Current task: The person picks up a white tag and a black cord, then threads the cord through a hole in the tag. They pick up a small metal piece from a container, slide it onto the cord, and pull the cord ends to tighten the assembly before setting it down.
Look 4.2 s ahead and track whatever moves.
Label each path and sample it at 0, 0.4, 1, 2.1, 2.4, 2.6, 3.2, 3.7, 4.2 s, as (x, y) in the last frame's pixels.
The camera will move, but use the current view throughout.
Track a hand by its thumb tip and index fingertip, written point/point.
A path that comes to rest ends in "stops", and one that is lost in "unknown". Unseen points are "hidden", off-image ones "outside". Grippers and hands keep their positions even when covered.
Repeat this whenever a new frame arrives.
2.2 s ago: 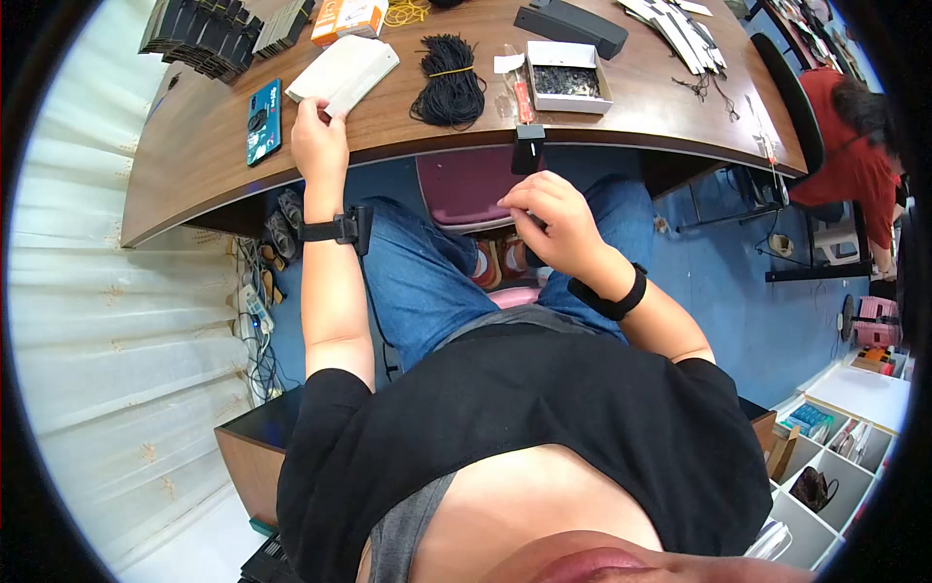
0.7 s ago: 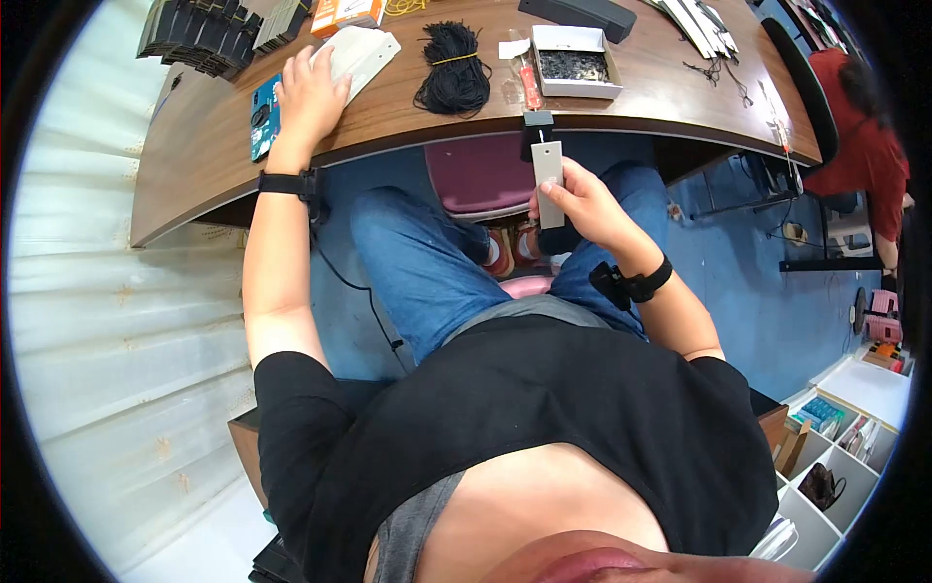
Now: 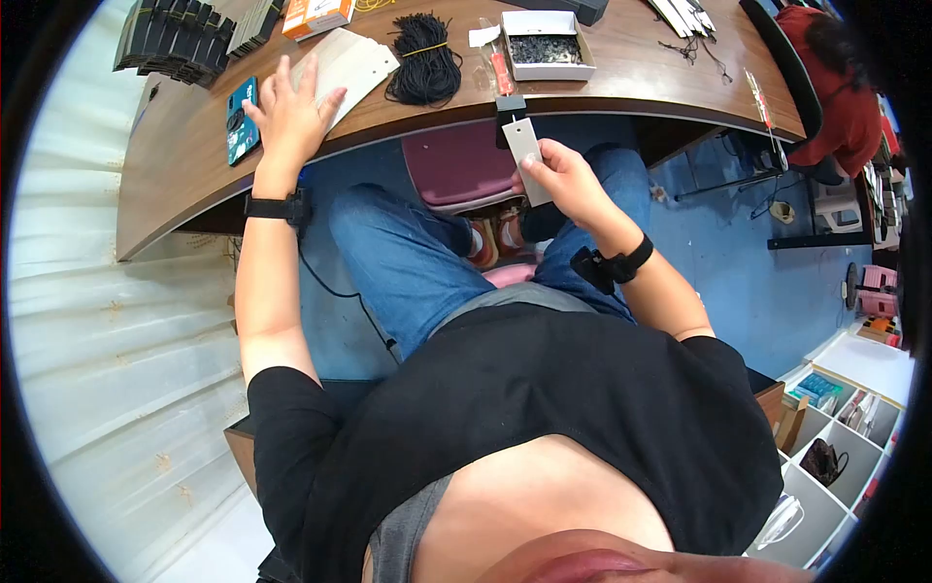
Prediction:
white paper tag: (527, 160) (515, 155) (514, 138) stops
black cord: hidden hidden (419, 103) (499, 197) (485, 203) (483, 201) (476, 174) (489, 169) (498, 148)
left hand: (341, 89)/(313, 56) (347, 90)/(308, 58) (432, 104)/(420, 107) (483, 178)/(511, 189) (465, 157)/(481, 157) (459, 151)/(478, 149) (459, 136)/(488, 133) (467, 135)/(497, 127) (496, 151)/(509, 156)
right hand: (523, 162)/(518, 163) (510, 156)/(500, 155) (508, 152)/(520, 137) (502, 203)/(499, 214) (498, 235)/(502, 248) (498, 245)/(504, 256) (527, 173)/(530, 161) (498, 161)/(501, 157) (510, 147)/(511, 138)

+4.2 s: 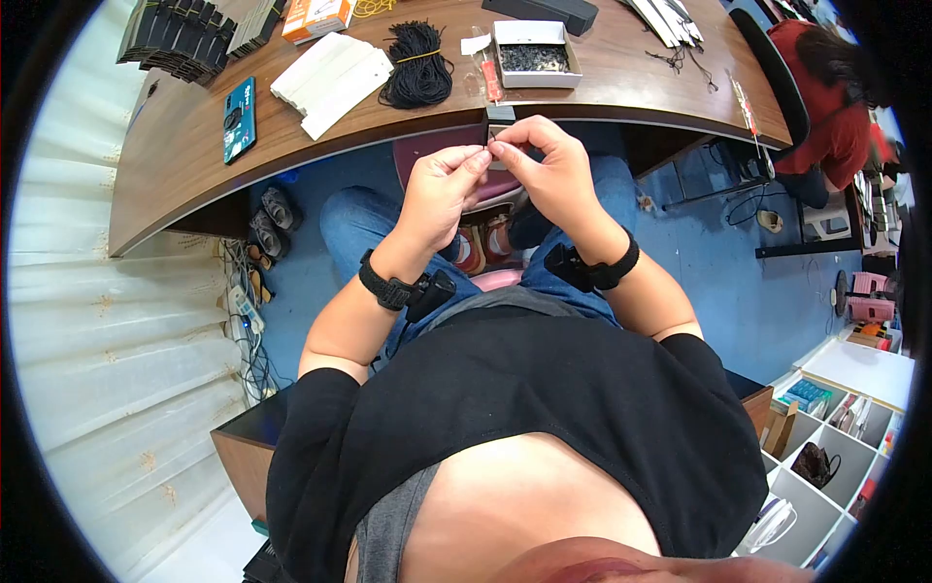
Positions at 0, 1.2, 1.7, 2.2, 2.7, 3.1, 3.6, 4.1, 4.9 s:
black cord: (485, 150) (504, 134) (499, 135) (498, 153) (498, 158) (504, 165) (495, 172) (500, 179) (491, 181)
small metal pin: hidden hidden (553, 24) (521, 144) (504, 159) (504, 163) (505, 169) (506, 175) (508, 176)
left hand: (483, 154)/(496, 159) (500, 145)/(506, 148) (493, 147)/(499, 149) (491, 163)/(492, 161) (495, 165)/(498, 165) (506, 185)/(504, 185) (490, 184)/(493, 194) (491, 190)/(487, 199) (484, 191)/(481, 197)
right hand: (496, 149)/(498, 141) (548, 60)/(548, 58) (551, 33)/(554, 28) (528, 140)/(525, 131) (507, 162)/(508, 149) (511, 165)/(507, 163) (514, 168)/(496, 154) (515, 175)/(504, 170) (506, 182)/(502, 171)

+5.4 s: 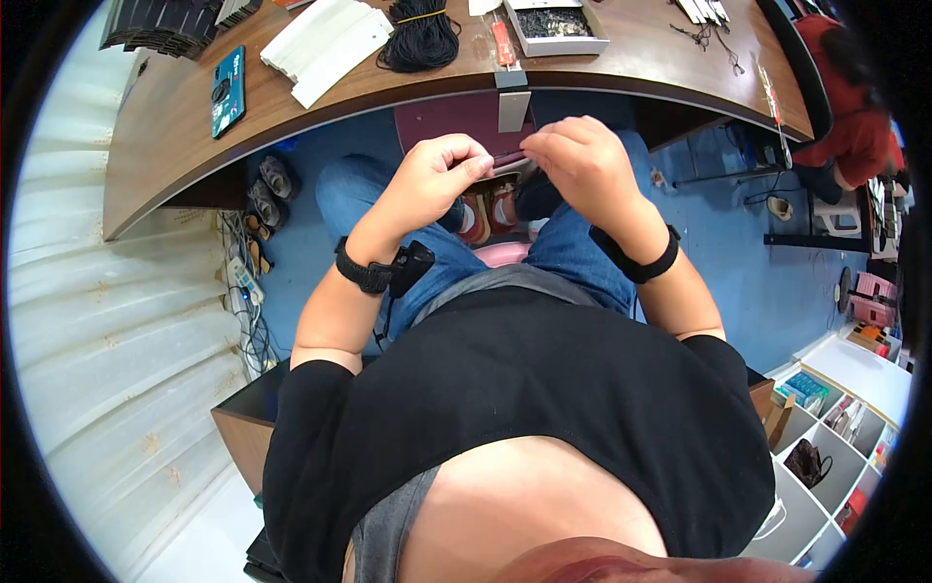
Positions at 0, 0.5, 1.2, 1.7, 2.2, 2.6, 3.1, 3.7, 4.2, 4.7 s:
black cord: (505, 156) (507, 160) (509, 165) (507, 156) (510, 151) (511, 143) (515, 144) (530, 151) (521, 149) (522, 153)
left hand: (488, 161)/(488, 173) (505, 168)/(508, 160) (508, 171)/(507, 164) (505, 163)/(507, 156) (503, 151)/(507, 154) (497, 140)/(508, 140) (504, 146)/(512, 147) (518, 153)/(521, 144) (518, 152)/(523, 152) (517, 155)/(522, 157)
right hand: (539, 155)/(533, 147) (526, 170)/(523, 162) (521, 164)/(521, 170) (521, 152)/(523, 165) (516, 162)/(517, 152) (527, 159)/(530, 147) (532, 154)/(533, 144) (545, 156)/(540, 152) (535, 165)/(537, 148) (535, 169)/(537, 147)

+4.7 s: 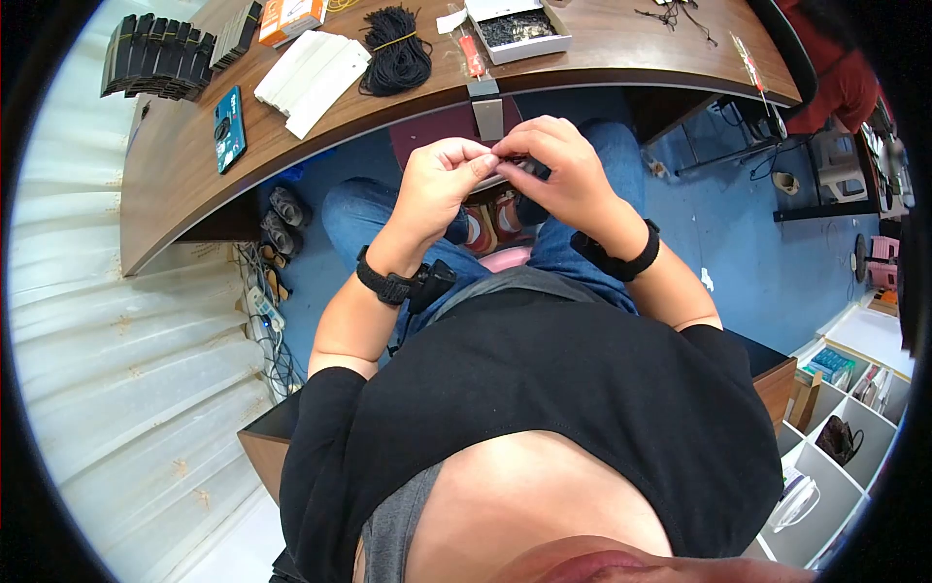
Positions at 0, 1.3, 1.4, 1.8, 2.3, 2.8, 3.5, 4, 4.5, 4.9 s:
black cord: (495, 156) (501, 159) (505, 160) (499, 163) (502, 160) (494, 169) (485, 163) (490, 123) (495, 139) (494, 123)
left hand: (491, 159)/(498, 160) (495, 157)/(503, 149) (498, 159)/(508, 148) (502, 171)/(507, 162) (486, 161)/(498, 163) (489, 152)/(494, 137) (457, 136)/(458, 116) (467, 133)/(472, 124) (465, 122)/(471, 116) (492, 132)/(496, 129)
right hand: (508, 169)/(505, 148) (517, 165)/(516, 165) (518, 162)/(518, 162) (517, 167)/(516, 167) (522, 167)/(520, 172) (497, 179)/(492, 144) (512, 164)/(510, 153) (510, 114)/(509, 114) (510, 109)/(509, 111) (499, 139)/(502, 133)

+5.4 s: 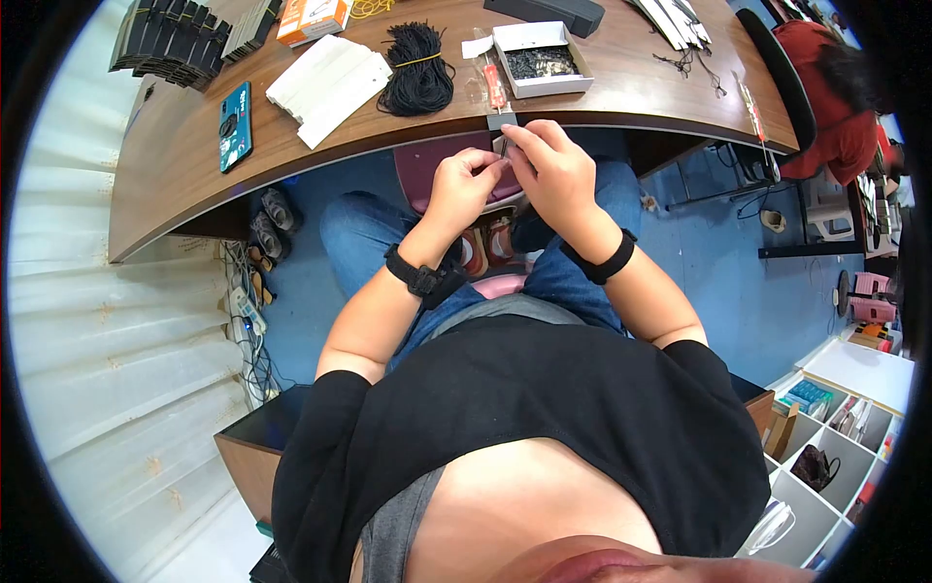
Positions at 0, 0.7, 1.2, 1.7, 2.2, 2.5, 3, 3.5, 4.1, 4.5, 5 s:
white paper tag: (501, 149) (498, 155) (499, 157) (502, 159) (501, 157) (502, 163) (502, 170) (500, 177) (491, 244) (500, 212) (494, 218)
black cord: (504, 156) (503, 158) (503, 161) (505, 161) (505, 160) (507, 152) (503, 153) (510, 172) (485, 195) (503, 197) (548, 164)
left hand: (504, 166)/(504, 164) (501, 166)/(507, 165) (504, 166)/(506, 167) (504, 167)/(506, 167) (504, 168)/(508, 170) (500, 167)/(502, 168) (499, 175)/(504, 178) (485, 184)/(490, 189) (481, 182)/(498, 185) (477, 195)/(486, 180) (514, 225)/(519, 214)
right hand: (516, 150)/(513, 135) (509, 159)/(511, 142) (519, 157)/(512, 139) (522, 156)/(518, 137) (518, 162)/(515, 144) (515, 147)/(517, 140) (505, 150)/(504, 151) (547, 139)/(539, 146) (495, 204)/(485, 174) (512, 182)/(502, 192) (595, 124)/(586, 119)

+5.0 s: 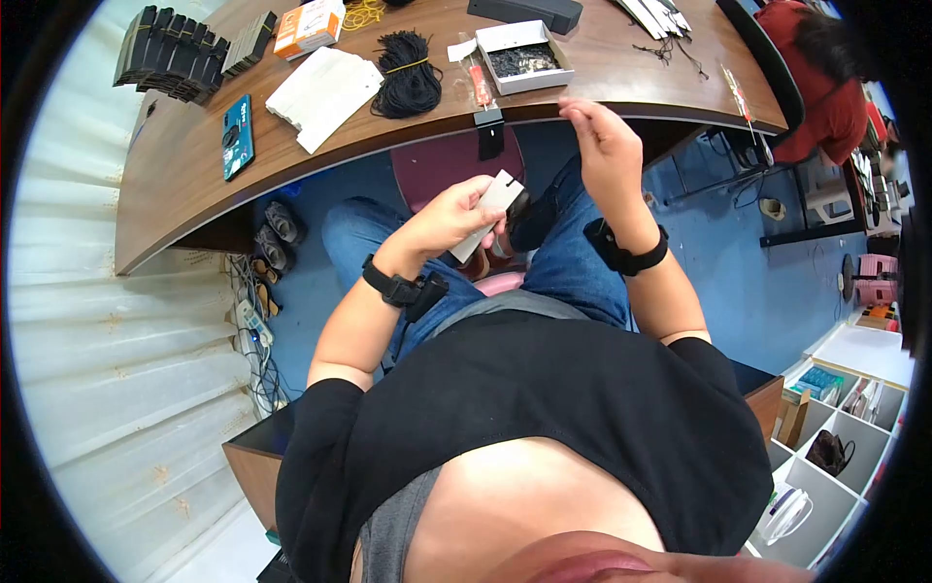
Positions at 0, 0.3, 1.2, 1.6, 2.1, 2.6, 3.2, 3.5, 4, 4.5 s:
white paper tag: (488, 213) (505, 213) outside stops
black cord: (533, 153) (544, 176) hidden hidden hidden hidden hidden hidden hidden hidden
white paper tag: hidden hidden (335, 104) (484, 170) (492, 151) stops
black cord: hidden hidden hidden hidden hidden (417, 104) (443, 180) (460, 182) (482, 143) (492, 148)
left hand: (505, 213)/(510, 204) (505, 225)/(514, 202) (326, 127)/(313, 112) (467, 193)/(458, 192) (480, 155)/(475, 159) (427, 158)/(435, 154) (427, 143)/(458, 141) (442, 143)/(464, 143) (476, 151)/(482, 170) (487, 163)/(489, 184)
right hand: (574, 111)/(566, 107) (580, 126)/(559, 127) (584, 115)/(595, 83) (494, 178)/(491, 157) (498, 150)/(512, 155) (421, 115)/(426, 107) (460, 212)/(466, 208) (485, 229)/(495, 227) (516, 143)/(519, 137) (522, 61)/(526, 58)

